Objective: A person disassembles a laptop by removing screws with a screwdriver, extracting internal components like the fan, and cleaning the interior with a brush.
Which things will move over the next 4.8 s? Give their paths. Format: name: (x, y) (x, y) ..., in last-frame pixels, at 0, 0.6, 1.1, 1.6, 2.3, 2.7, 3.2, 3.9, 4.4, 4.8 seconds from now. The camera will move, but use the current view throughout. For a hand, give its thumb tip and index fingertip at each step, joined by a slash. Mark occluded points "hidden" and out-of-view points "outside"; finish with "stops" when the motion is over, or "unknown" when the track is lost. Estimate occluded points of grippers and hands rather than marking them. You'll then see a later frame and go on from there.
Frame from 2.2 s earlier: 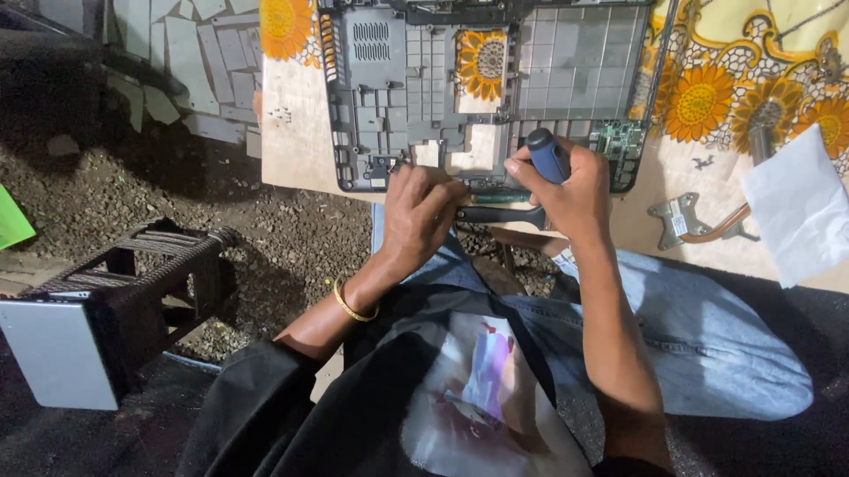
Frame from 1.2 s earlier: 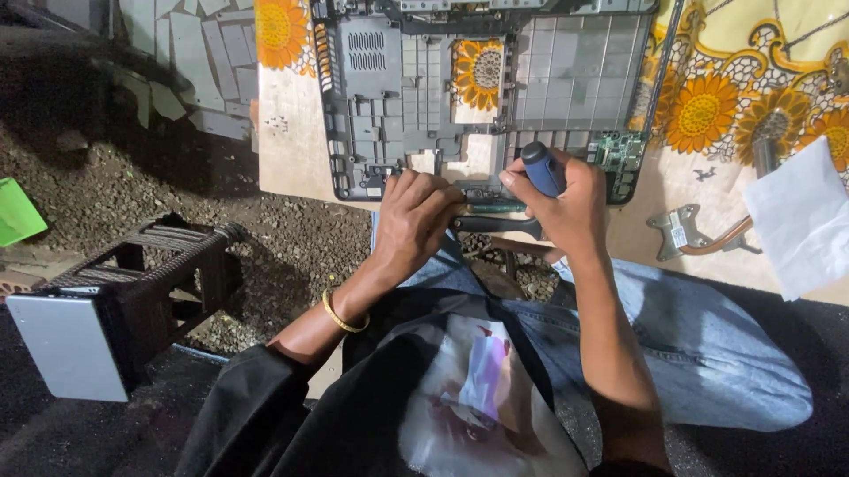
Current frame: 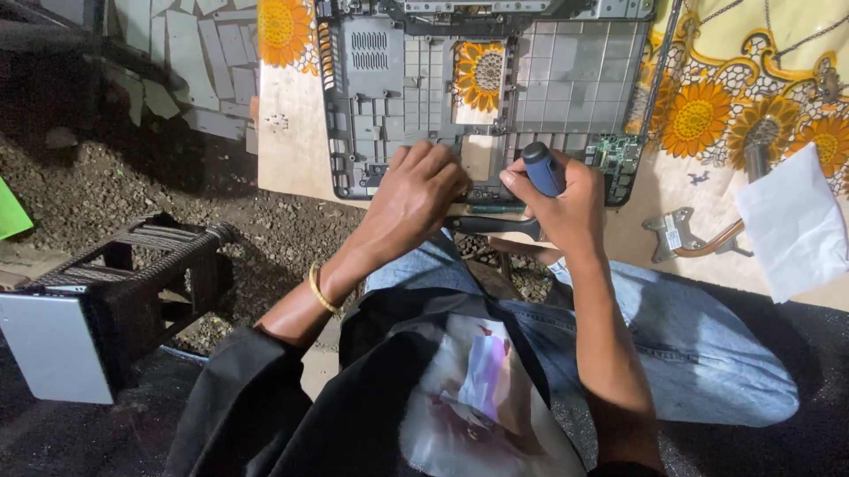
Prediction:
blue-handled screwdriver: (544, 174) (547, 171) (552, 168) (636, 170) (733, 78) (731, 92) stops
laptop cooling fan with yellow label: hidden hidden hidden hidden hidden hidden hidden outside (825, 7) (611, 120)
left hand: (460, 185)/(458, 188) (460, 185)/(451, 186) (394, 155)/(402, 136) (381, 159)/(392, 148) (386, 172)/(394, 164) (380, 180)/(388, 170) (389, 189)/(396, 177) (392, 168)/(395, 160) stops
right hand: (507, 177)/(515, 171) (507, 176)/(516, 172) (509, 173)/(519, 161) (636, 149)/(627, 124) (731, 38)/(793, 18) outside (835, 289)/(842, 231) outside outside (607, 172)/(613, 98)

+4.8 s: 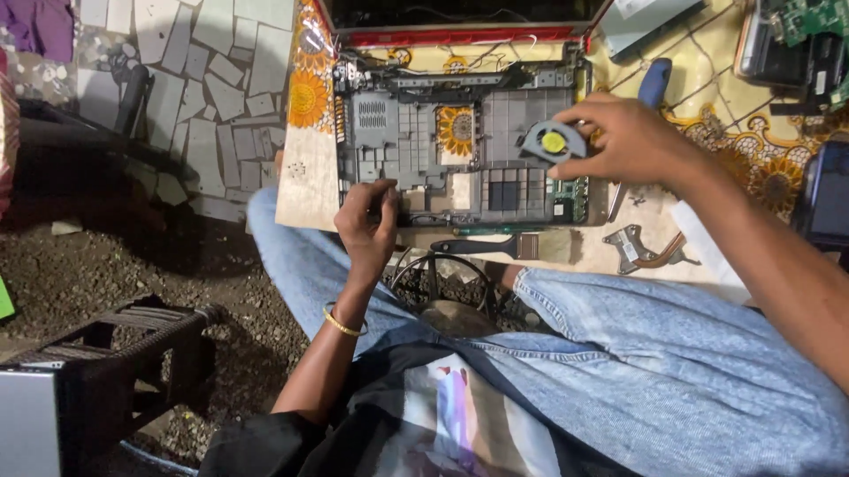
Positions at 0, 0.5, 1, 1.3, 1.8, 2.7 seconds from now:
laptop cooling fan with yellow label: (554, 143) (563, 163) (544, 153) (553, 153) (553, 149) (546, 154)
black-handled paintbrush: (508, 246) (508, 246) (508, 246) (508, 246) (518, 234) (517, 125)
left hand: (389, 190)/(393, 187) (410, 209)/(405, 206) (420, 217)/(416, 209) (421, 226)/(405, 233) (456, 260)/(449, 249) (542, 144)/(523, 166)
right hand: (558, 179)/(554, 130) (567, 196)/(560, 148) (542, 189)/(547, 141) (554, 185)/(568, 139) (551, 175)/(564, 136) (540, 187)/(564, 140)

